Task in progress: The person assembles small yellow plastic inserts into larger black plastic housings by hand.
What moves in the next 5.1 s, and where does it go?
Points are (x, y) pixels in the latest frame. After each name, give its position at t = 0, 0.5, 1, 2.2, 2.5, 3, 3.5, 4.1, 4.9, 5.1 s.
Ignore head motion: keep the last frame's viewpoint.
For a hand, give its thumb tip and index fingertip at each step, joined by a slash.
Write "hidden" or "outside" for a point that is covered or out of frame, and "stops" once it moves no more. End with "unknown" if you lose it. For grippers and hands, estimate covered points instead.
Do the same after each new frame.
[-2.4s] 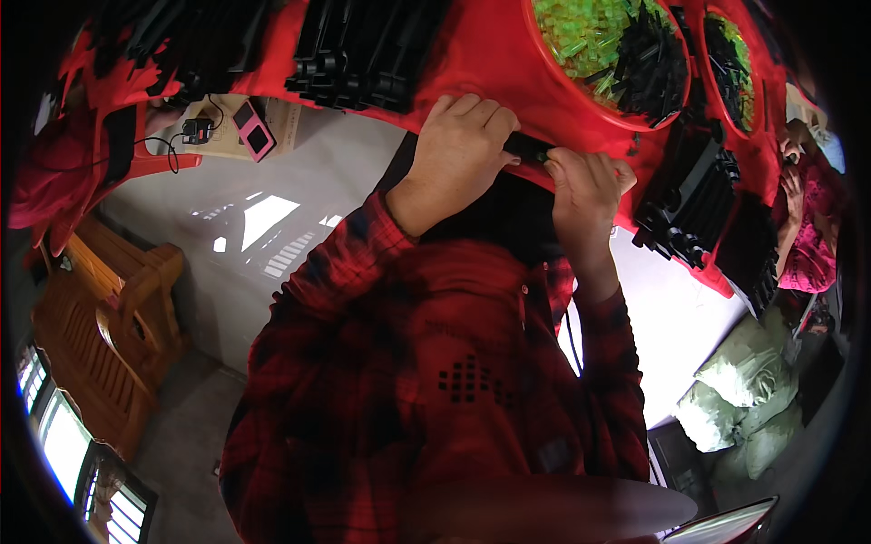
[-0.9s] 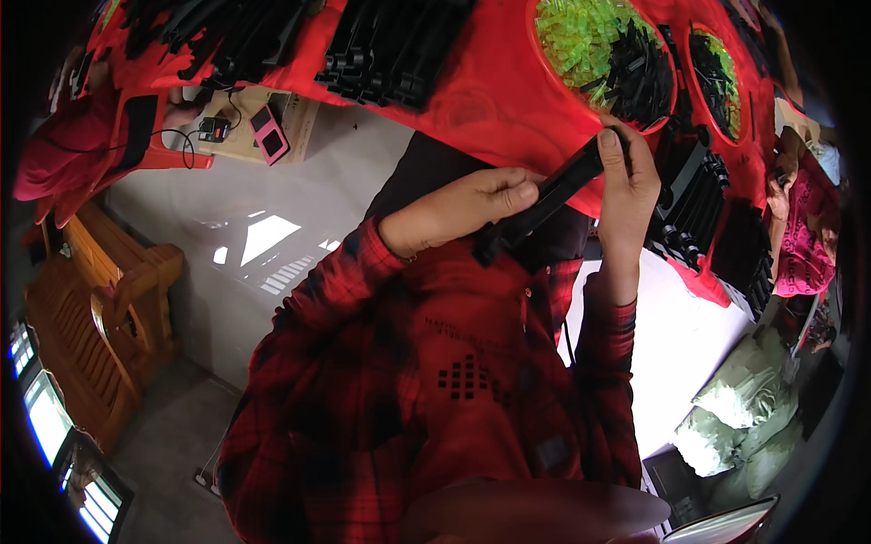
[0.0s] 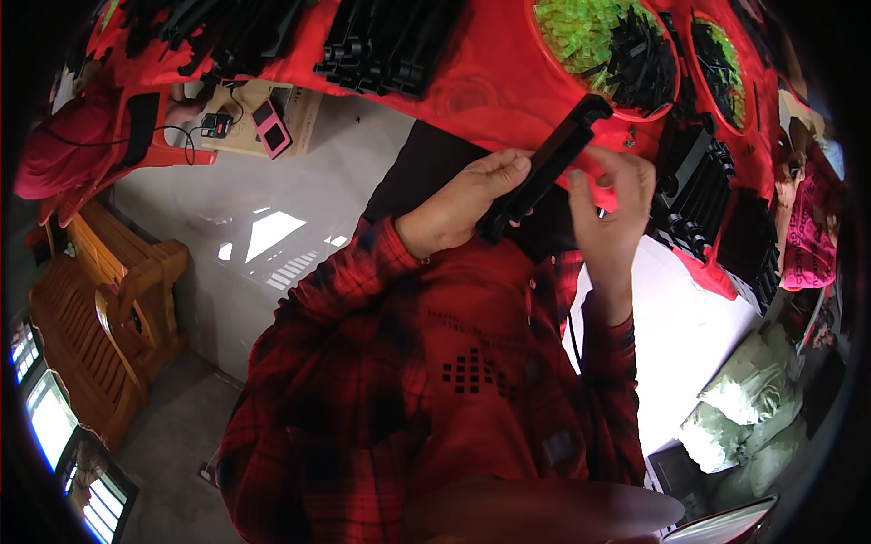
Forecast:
long black plastic housing: (547, 165) (543, 160) (545, 164) (549, 169) (537, 166) (524, 141) (527, 149) (531, 151) (556, 183) (550, 193)
left hand: (524, 159)/(548, 168) (520, 154)/(541, 157) (528, 164)/(543, 161) (527, 154)/(539, 148) (537, 161)/(547, 163) (506, 118)/(533, 143) (506, 127)/(541, 140) (529, 150)/(538, 149) (529, 171)/(542, 115) (533, 181)/(576, 155)
right hand: (574, 176)/(589, 153) (549, 190)/(570, 146) (537, 195)/(560, 152) (544, 193)/(569, 153) (537, 196)/(551, 154) (576, 168)/(579, 137) (578, 167)/(581, 140) (525, 187)/(544, 138) (543, 190)/(561, 161) (542, 190)/(555, 168)

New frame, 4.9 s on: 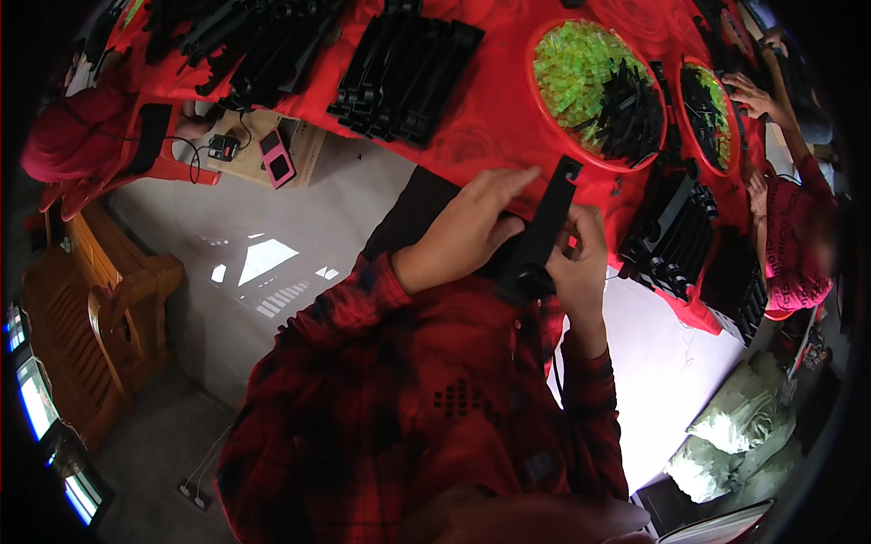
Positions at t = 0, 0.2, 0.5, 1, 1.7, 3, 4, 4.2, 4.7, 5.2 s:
long black plastic housing: (544, 231) (539, 241) (514, 184) (517, 200) (523, 207) (431, 78) (440, 84) stops
left hand: (520, 221)/(535, 170) (523, 230)/(563, 207) (519, 204)/(530, 167) (503, 177)/(537, 195) (510, 189)/(532, 207) (386, 28)/(373, 14) (412, 27)/outside outside outside outside
right hand: (533, 238)/(550, 212) (531, 239)/(544, 218) (547, 242)/(542, 219) (520, 231)/(540, 184) (519, 236)/(535, 199) (435, 85)/(448, 64) (445, 100)/(440, 71) (469, 136)/(460, 109) (508, 196)/(499, 169) (509, 210)/(499, 185)

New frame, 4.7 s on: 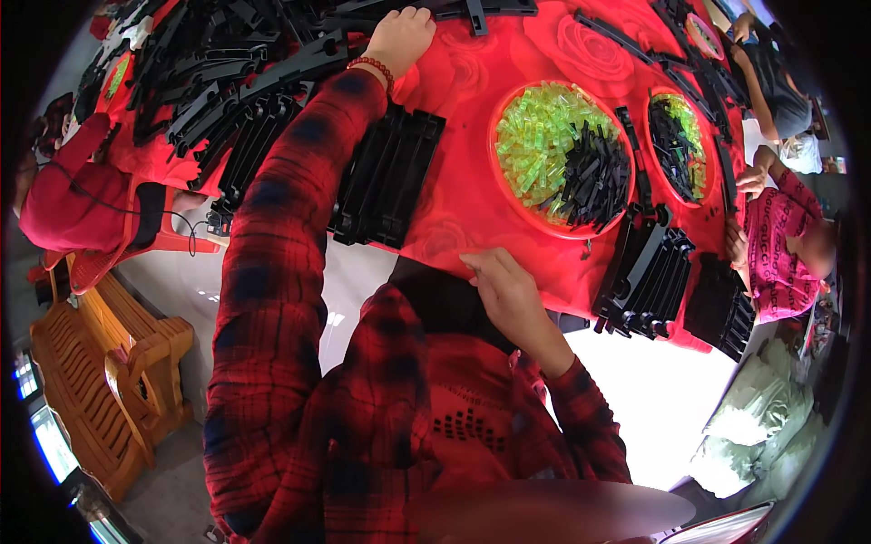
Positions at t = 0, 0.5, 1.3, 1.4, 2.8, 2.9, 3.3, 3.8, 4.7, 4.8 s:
long black plastic housing: hidden hidden (515, 261) (514, 263) (496, 255) (487, 250) (489, 239) (487, 273) (484, 240) (481, 234)
left hand: (411, 35)/(423, 23) (428, 43)/(440, 34) (505, 342)/(514, 339) (502, 344)/(512, 341) (487, 256)/(509, 258) (474, 244)/(496, 249) (479, 245)/(492, 254) (476, 255)/(490, 247) (481, 249)/(470, 235) (473, 241)/(460, 230)
right hand: (480, 279)/(469, 258) (483, 289)/(471, 270) (532, 278)/(504, 270) (524, 282)/(501, 272) (506, 297)/(482, 302) (498, 302)/(480, 308) (503, 262)/(492, 256) (433, 225)/(429, 203) (397, 152)/(391, 139) (404, 142)/(398, 129)

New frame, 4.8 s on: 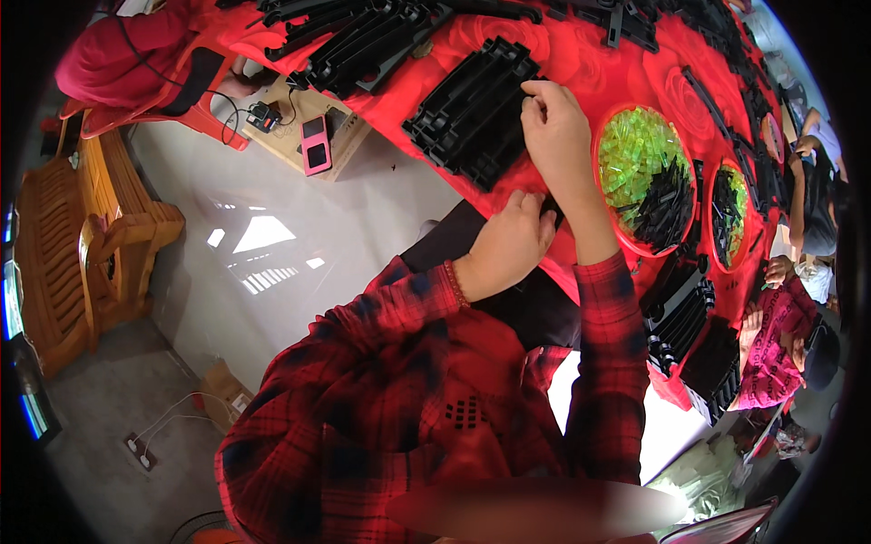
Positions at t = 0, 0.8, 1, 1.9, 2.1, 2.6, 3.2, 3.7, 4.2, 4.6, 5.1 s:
long black plastic housing: (508, 136) (510, 139) (520, 135) (542, 215) (543, 213) (543, 216) (531, 194) (515, 133) (504, 140) (514, 136) (514, 136)
long black plastic housing: (548, 218) (542, 223) (534, 233) stops
left hand: (550, 218)/(537, 204) (534, 224)/(534, 202) (516, 234)/(517, 220) (526, 211)/(540, 241) (532, 212)/(539, 239) (529, 210)/(541, 230) (506, 189)/(522, 201) (453, 154)/(453, 135) (456, 91)/(452, 75) (449, 93)/(452, 71) (448, 92)/(439, 61)
right hand: (531, 99)/(530, 85) (509, 99)/(539, 89) (543, 124)/(568, 104) (538, 250)/(560, 206) (540, 249)/(562, 210) (538, 250)/(561, 216) (521, 231)/(541, 196) (521, 152)/(549, 127) (497, 118)/(514, 105) (482, 104)/(493, 78) (516, 165)/(508, 133)

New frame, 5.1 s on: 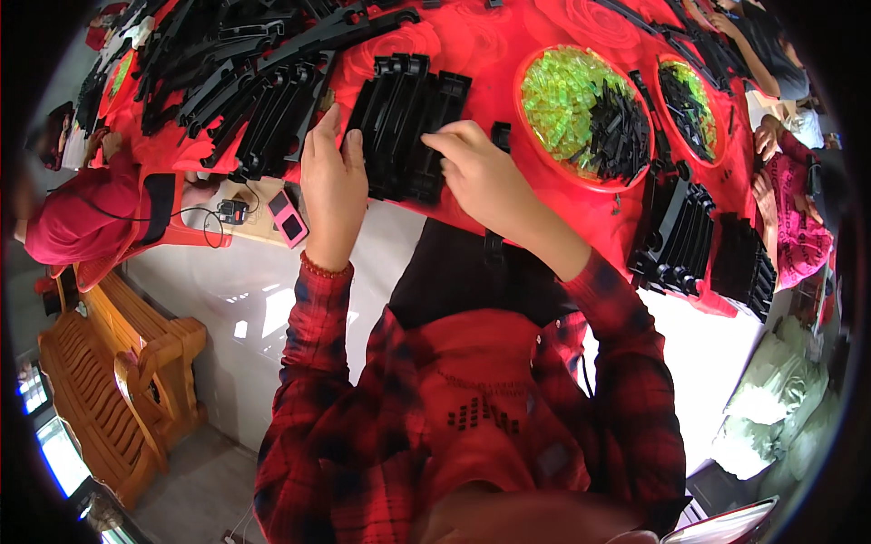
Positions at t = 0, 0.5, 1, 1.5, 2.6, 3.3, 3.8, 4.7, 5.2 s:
long black plastic housing: (497, 201) (498, 191) (502, 192) (501, 197) (524, 217) (519, 239) stops
small yellow plastic insert: hidden hidden hidden hidden (593, 201) (542, 228) (525, 238) hidden hidden
left hand: (357, 132)/(336, 108) (508, 197)/(500, 166) (519, 215)/(482, 173) (514, 241)/(473, 204) (496, 234)/(516, 211) (503, 214)/(532, 223) (510, 219)/(530, 224) (507, 216)/(527, 219) (511, 217)/(539, 214)
right hand: (449, 165)/(428, 140) (524, 212)/(520, 196) (574, 137)/(562, 116) (571, 136)/(559, 122) (576, 203)/(592, 193) (551, 218)/(552, 210) (531, 227)/(535, 220) (525, 243)/(528, 225) (527, 238)/(547, 212)

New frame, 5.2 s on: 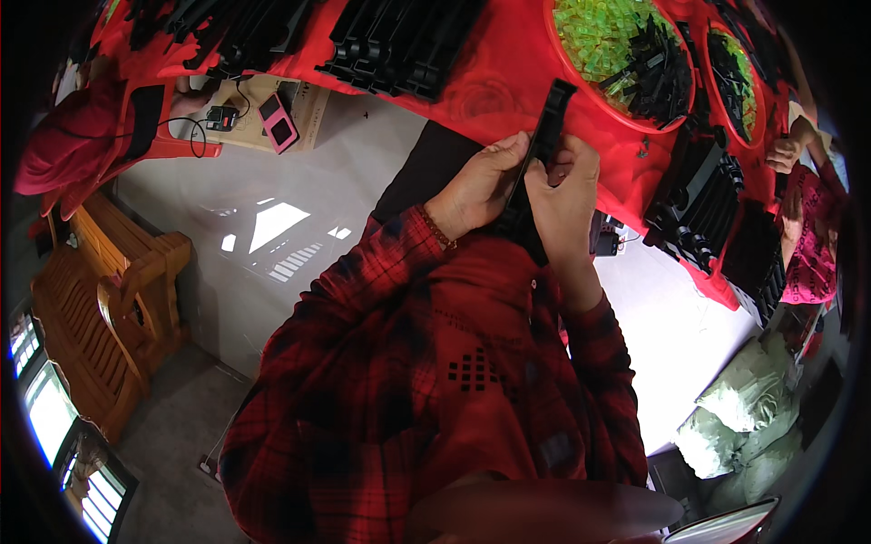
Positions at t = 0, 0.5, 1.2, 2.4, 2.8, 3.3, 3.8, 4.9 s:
long black plastic housing: (535, 160) (540, 163) (538, 160) (541, 161) (538, 164) (526, 144) (529, 152) (522, 135)
left hand: (523, 132)/(557, 137) (527, 135)/(553, 136) (522, 129)/(555, 126) (530, 144)/(555, 127) (526, 151)/(544, 133) (506, 111)/(538, 110) (516, 115)/(554, 129) (558, 147)/(552, 109)
right hand: (538, 161)/(565, 137) (535, 157)/(564, 138) (539, 170)/(558, 120) (536, 163)/(546, 143) (530, 162)/(538, 152) (579, 150)/(595, 118) (641, 97)/(662, 94) (587, 162)/(579, 150)

